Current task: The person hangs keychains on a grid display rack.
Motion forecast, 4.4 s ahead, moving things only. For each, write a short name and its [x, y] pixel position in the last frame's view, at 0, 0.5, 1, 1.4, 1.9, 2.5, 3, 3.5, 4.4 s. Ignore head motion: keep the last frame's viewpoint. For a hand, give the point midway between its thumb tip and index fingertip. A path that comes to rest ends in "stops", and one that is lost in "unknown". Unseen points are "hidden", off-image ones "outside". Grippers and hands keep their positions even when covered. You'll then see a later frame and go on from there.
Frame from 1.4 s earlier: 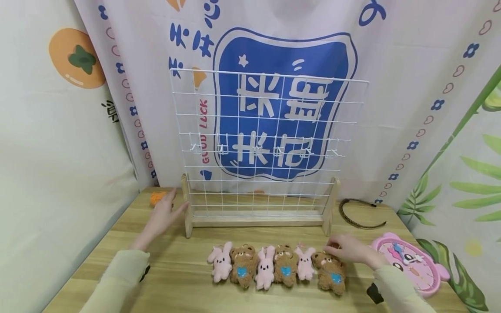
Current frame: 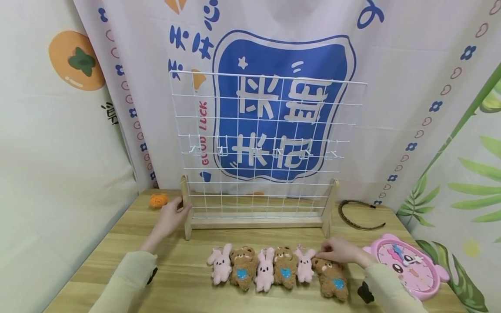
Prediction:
brown plush bear keychain: [332, 277] [335, 276] [335, 254] [341, 218] [342, 180] [334, 177] [330, 183] [325, 184] [326, 183]
right hand: [313, 257] [318, 252] [329, 236] [336, 199] [340, 160] [332, 159] [328, 166] [330, 176] [296, 246]

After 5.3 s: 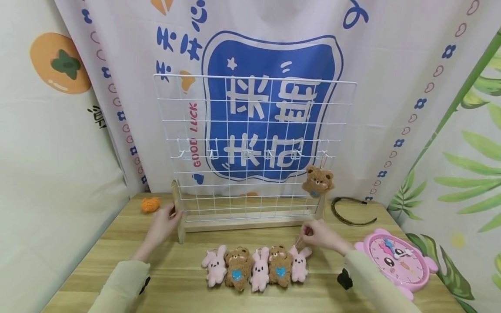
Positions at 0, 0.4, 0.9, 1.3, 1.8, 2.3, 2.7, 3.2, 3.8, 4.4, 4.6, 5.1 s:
pink plush bunny keychain: [299, 265] [301, 261] [299, 228] [299, 202] [301, 194] [297, 184] [293, 183] stops
right hand: [295, 238] [299, 230] [300, 209] [300, 179] [301, 162] [296, 152] [295, 153] [302, 156] [275, 230] [268, 248] [269, 248] [269, 242]

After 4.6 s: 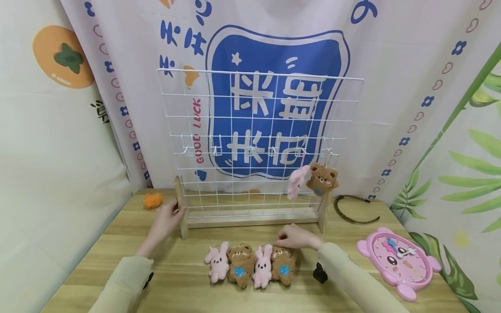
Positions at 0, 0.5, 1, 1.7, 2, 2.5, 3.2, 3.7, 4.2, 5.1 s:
brown plush bear keychain: [283, 265] [283, 264] [280, 235] [278, 176] [279, 173] [275, 183] [273, 183] stops
right hand: [271, 246] [272, 240] [275, 221] [274, 160] [273, 154] [272, 156] [272, 171] [259, 229] [254, 243] [258, 237]

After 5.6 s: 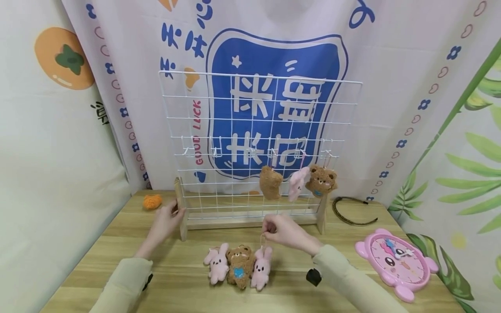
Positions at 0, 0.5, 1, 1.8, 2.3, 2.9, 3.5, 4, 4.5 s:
pink plush bunny keychain: [261, 269] [261, 233] [252, 193] [249, 179] stops
right hand: [257, 234] [260, 211] [250, 163] [246, 147] [252, 150] [242, 226] [237, 242] stops

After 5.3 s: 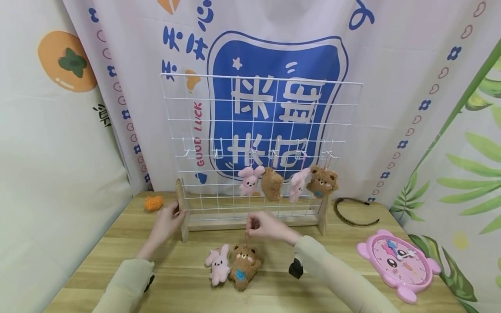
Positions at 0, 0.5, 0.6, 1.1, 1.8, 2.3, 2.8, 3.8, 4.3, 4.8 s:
brown plush bear keychain: [244, 265] [247, 248] [246, 242] [229, 214] [219, 181] stops
right hand: [241, 231] [240, 226] [239, 222] [223, 186] [210, 151] [211, 151] [214, 169] [214, 244] [214, 249] [215, 240]

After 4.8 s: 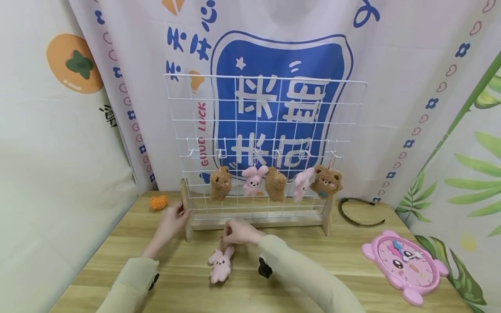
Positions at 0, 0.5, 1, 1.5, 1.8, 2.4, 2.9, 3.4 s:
pink plush bunny keychain: [221, 265] [222, 267] [214, 239] [196, 198] [190, 187] [194, 185] stops
right hand: [219, 239] [220, 232] [209, 209] [187, 167] [181, 153] [185, 151] [200, 153] [210, 155]

